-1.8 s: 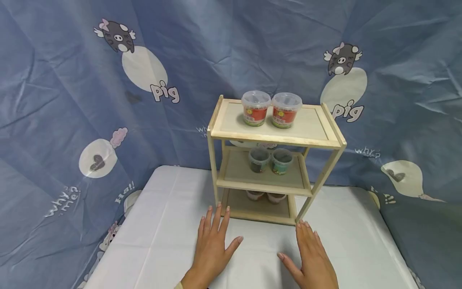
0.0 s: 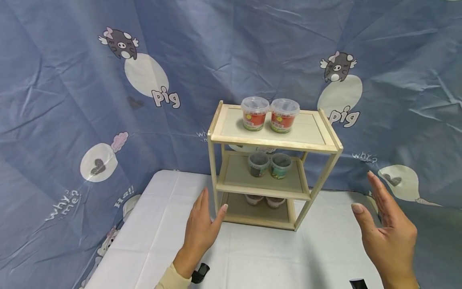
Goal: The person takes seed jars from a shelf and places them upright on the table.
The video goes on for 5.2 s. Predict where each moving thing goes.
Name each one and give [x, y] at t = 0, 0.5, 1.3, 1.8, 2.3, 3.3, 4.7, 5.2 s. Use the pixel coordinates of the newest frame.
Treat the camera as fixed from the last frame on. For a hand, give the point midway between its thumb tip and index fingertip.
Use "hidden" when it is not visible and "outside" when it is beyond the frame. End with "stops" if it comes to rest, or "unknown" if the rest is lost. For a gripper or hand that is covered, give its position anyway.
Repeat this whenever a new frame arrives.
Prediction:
clear seed jar with red label: [284, 116] [284, 116] [284, 116] [283, 115] [284, 115] [321, 119] [332, 244] [321, 264]
left hand: [211, 196] [212, 185] [213, 180] stops
right hand: [357, 188] [347, 147] [293, 101] [280, 106] [279, 109] [320, 116] [327, 242] [319, 265]

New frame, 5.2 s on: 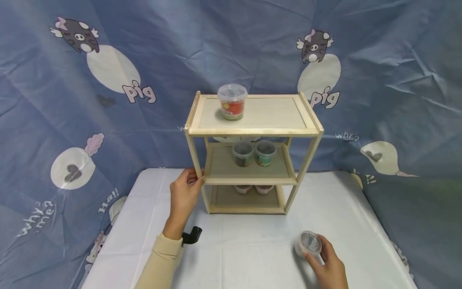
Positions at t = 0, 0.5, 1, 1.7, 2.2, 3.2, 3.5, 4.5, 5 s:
right hand: [307, 244] [305, 249] [306, 249] [318, 239] [328, 195] [281, 88] [256, 84] [228, 102] [228, 102]

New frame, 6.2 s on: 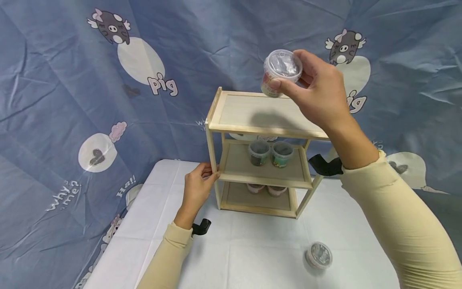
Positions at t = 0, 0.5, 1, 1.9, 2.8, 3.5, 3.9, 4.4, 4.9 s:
clear seed jar with red label: [281, 73] [301, 99] [319, 126] [313, 209] [303, 238] [297, 247] [295, 250] stops
right hand: [275, 72] [296, 99] [318, 129] [311, 208] [301, 236] [294, 247] [291, 250] stops

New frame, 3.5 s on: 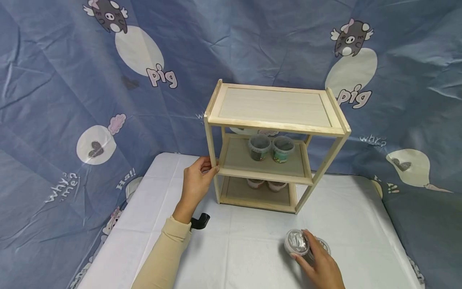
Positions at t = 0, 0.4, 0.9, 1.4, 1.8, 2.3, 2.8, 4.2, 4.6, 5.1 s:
right hand: [293, 243] [290, 246] [288, 246] [288, 247] [289, 247] [291, 241] [294, 229] [294, 173] [289, 160] [283, 151]

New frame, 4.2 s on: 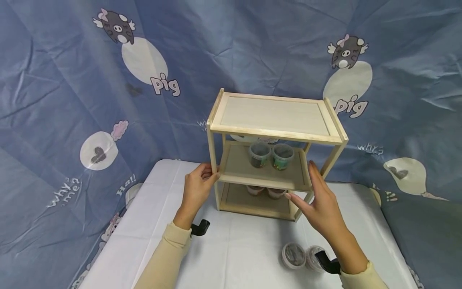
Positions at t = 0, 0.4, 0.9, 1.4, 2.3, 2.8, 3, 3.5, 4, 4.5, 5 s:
clear seed jar with green label: [282, 157] [282, 157] [282, 157] [284, 156] [283, 156] [285, 155] [286, 155] [288, 169] [285, 196] [279, 218] [276, 236]
right hand: [294, 179] [289, 166] [283, 157] [281, 153] [279, 152] [280, 153] [281, 153] [281, 168] [279, 195] [273, 217] [271, 234]

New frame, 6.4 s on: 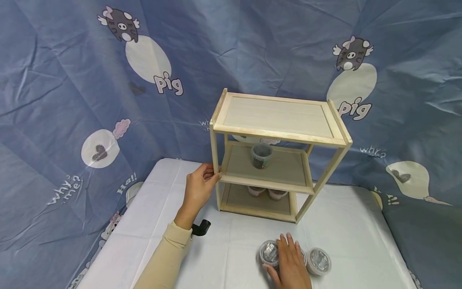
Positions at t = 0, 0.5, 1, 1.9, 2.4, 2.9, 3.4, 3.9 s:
right hand: [266, 251] [268, 254] [268, 255] [269, 255] [269, 254] [269, 245] [285, 219] [283, 198]

